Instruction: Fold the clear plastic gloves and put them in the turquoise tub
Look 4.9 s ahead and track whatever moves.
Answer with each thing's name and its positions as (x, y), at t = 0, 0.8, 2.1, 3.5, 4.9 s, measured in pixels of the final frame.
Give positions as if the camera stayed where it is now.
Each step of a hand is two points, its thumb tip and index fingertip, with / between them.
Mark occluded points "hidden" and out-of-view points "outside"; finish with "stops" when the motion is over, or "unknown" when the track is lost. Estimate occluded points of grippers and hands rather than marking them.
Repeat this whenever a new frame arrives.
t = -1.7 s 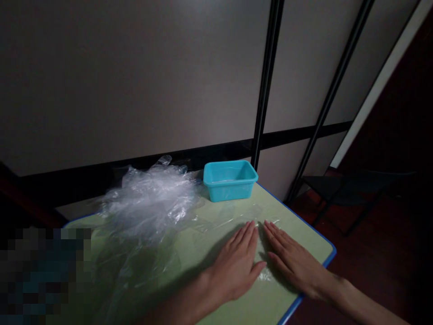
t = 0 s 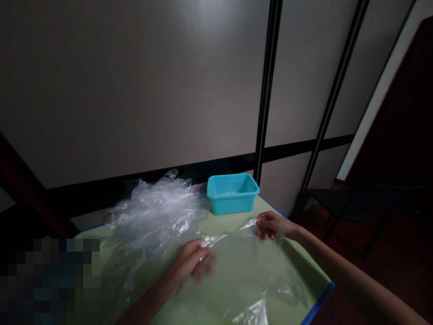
clear plastic glove: (247, 266) (245, 263) (236, 261) (239, 261) (246, 266)
right hand: (255, 221)/(261, 227) (273, 228)/(266, 225) (268, 266)/(249, 246) (261, 301)/(246, 259) (253, 225)/(251, 221)

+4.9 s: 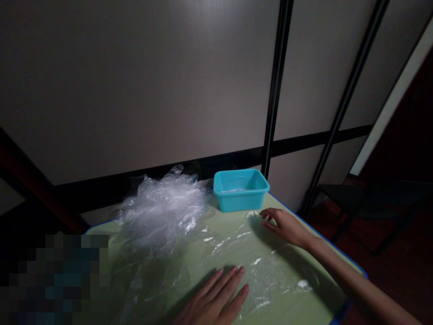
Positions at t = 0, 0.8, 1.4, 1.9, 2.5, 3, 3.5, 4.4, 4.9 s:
clear plastic glove: (256, 265) (256, 269) (255, 272) (256, 271) (250, 271) (249, 264) (243, 263) (252, 273) (251, 269)
right hand: (263, 224)/(260, 219) (261, 239)/(258, 235) (255, 229)/(255, 230) (251, 234)/(254, 238) (255, 226)/(254, 231) (249, 264)/(249, 230) (253, 259)/(252, 228) (237, 260)/(224, 241) (257, 249)/(246, 219)

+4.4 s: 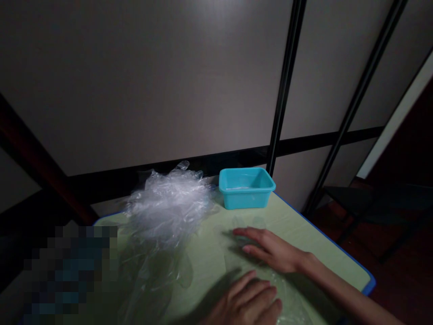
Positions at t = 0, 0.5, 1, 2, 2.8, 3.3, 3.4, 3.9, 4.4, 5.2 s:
clear plastic glove: (257, 269) (256, 265) (256, 268) (263, 287) (264, 286) (263, 291) (263, 291) (264, 288) (260, 271) (254, 235)
left hand: (275, 321)/(288, 309) (231, 251)/(237, 223) (242, 232)/(245, 213) (210, 217)/(240, 225) (214, 221)/(242, 234) (218, 222)/(244, 237) (218, 222)/(243, 237) (221, 225)/(242, 238) (228, 236)/(247, 247) (234, 241)/(249, 244)
right hand: (243, 255)/(230, 237) (262, 246)/(251, 216) (264, 237)/(251, 225) (272, 216)/(279, 240) (273, 268)/(279, 273) outside outside outside (310, 287)/(294, 284) (270, 215)/(273, 219)

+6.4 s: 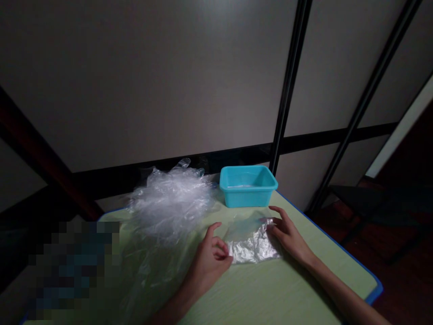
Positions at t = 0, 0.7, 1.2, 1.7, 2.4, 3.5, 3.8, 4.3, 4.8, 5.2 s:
right hand: (268, 225)/(268, 209) (269, 225)/(268, 206) (271, 227)/(271, 212) (272, 228)/(270, 214) (274, 231)/(271, 217) (273, 232)/(269, 220) stops

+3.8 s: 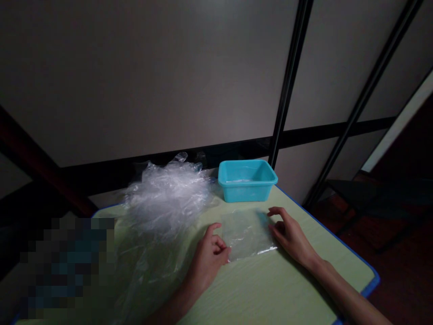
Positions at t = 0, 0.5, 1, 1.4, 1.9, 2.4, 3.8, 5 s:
left hand: (230, 250)/(222, 229) (229, 248)/(221, 228) (228, 245)/(219, 225) (226, 248)/(220, 227) (227, 248)/(222, 227) (224, 251)/(222, 227) (223, 252)/(224, 231) (233, 256)/(237, 228)

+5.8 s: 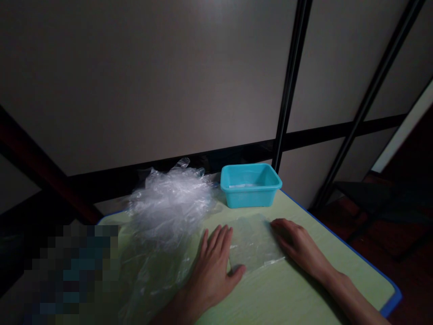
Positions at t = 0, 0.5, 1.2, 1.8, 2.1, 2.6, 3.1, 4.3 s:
clear plastic glove: (254, 244) (253, 242) (250, 243) (250, 244) (252, 243) (254, 245) (255, 251) (243, 257)
left hand: (238, 267)/(234, 230) (242, 271)/(236, 231) (260, 307)/(257, 254) (252, 310)/(265, 264) unknown
right hand: (281, 237)/(271, 227) (276, 236)/(268, 226) (265, 302)/(256, 247) (266, 302)/(256, 247) (278, 301)/(268, 246) (300, 317)/(282, 261) (287, 321)/(266, 294) (224, 296)/(221, 244)

